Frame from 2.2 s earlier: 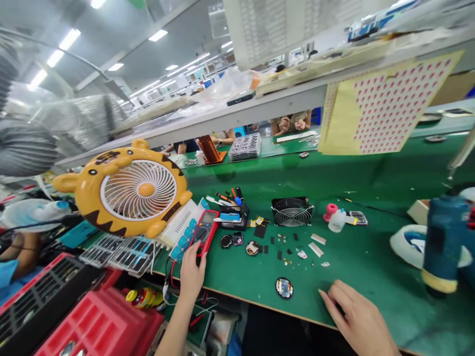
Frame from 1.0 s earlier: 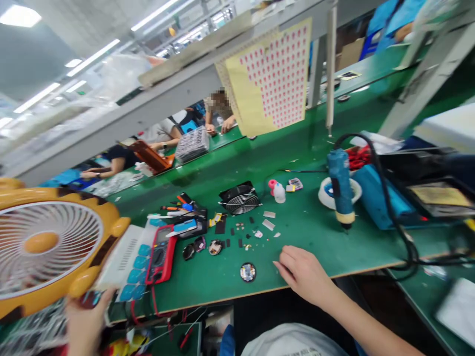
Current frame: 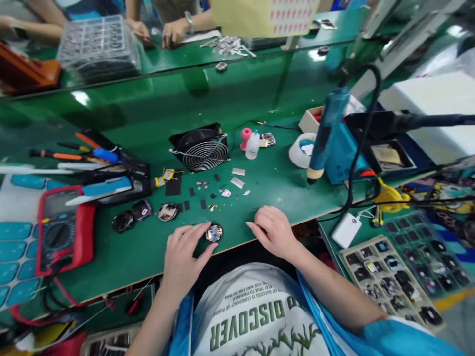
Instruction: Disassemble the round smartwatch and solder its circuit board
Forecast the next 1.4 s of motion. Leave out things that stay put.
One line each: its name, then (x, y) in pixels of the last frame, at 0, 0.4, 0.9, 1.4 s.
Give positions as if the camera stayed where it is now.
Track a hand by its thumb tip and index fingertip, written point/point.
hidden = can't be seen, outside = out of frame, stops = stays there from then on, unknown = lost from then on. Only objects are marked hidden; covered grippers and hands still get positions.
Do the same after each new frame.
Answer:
left hand: (213, 240)/(210, 225) (212, 243)/(204, 245) (209, 253)/(203, 260) (211, 247)/(206, 229)
right hand: (248, 222)/(257, 234) (244, 224)/(248, 230) (207, 248)/(206, 235) (207, 245)/(208, 229)

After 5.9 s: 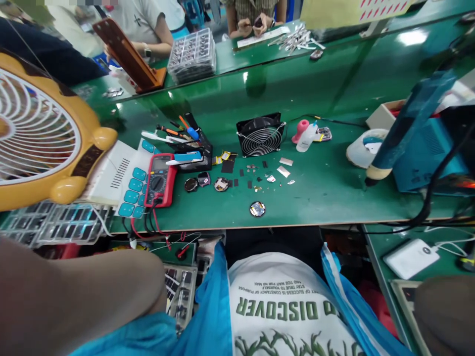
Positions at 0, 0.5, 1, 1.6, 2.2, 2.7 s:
round smartwatch with exposed circuit board: (257, 209) (257, 209) (257, 209) (262, 219) stops

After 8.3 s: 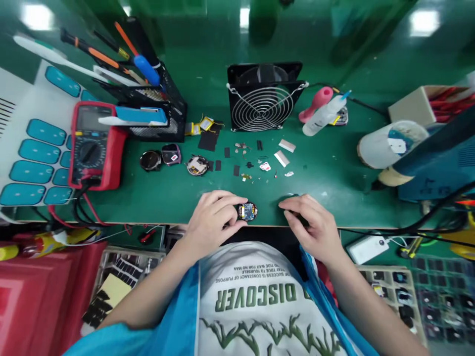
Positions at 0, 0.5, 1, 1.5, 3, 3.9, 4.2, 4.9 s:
round smartwatch with exposed circuit board: (247, 212) (248, 213) (247, 212) (247, 212) (246, 212) (246, 210) (248, 213) (264, 247)
left hand: (244, 221)/(231, 228) (243, 220)/(234, 222) (241, 218)/(241, 214) (239, 211)/(240, 213) (238, 211)/(237, 209) (237, 216)/(237, 209) (250, 222)/(254, 200) (268, 243)/(260, 245)
right hand: (288, 212)/(278, 211) (249, 222)/(246, 206) (249, 219)/(247, 207) (248, 220)/(247, 206) (246, 221)/(247, 207) (257, 218)/(250, 199) (270, 224)/(264, 218) (273, 257)/(282, 268)

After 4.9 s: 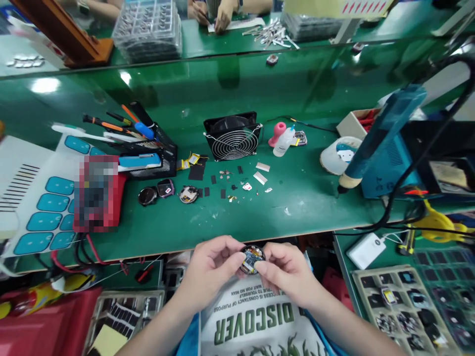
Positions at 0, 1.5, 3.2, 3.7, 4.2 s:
round smartwatch with exposed circuit board: (252, 259) (261, 267) (240, 220) (278, 254) (288, 262)
left hand: (249, 253)/(246, 257) (244, 271)/(250, 263) (239, 231)/(239, 212) (245, 251)/(257, 236) (254, 259)/(266, 244)
right hand: (255, 264)/(269, 276) (270, 268)/(264, 261) (352, 215)/(352, 225) (268, 247)/(268, 256) (275, 251)/(280, 266)

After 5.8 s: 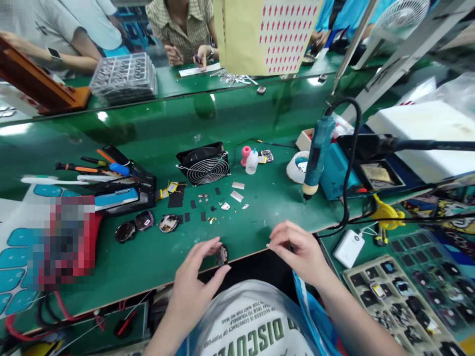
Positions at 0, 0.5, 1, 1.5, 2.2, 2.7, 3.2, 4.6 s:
round smartwatch with exposed circuit board: (222, 255) (217, 245) (218, 246) (220, 243) (220, 243) (220, 243) (220, 243) hidden
soldering iron with dark blue handle: (423, 144) (447, 135) outside outside outside (387, 211) hidden (334, 205)
teal electric screwdriver: (318, 156) (318, 156) (318, 156) (318, 156) (282, 141) (297, 146) (297, 146) (276, 142)
left hand: (226, 263)/(221, 241) (215, 258)/(211, 232) (215, 254)/(212, 235) unknown
right hand: (272, 243)/(274, 249) (445, 133)/(463, 149) outside (446, 221)/(433, 209) (438, 237)/(442, 223) (361, 216)/(371, 201) unknown

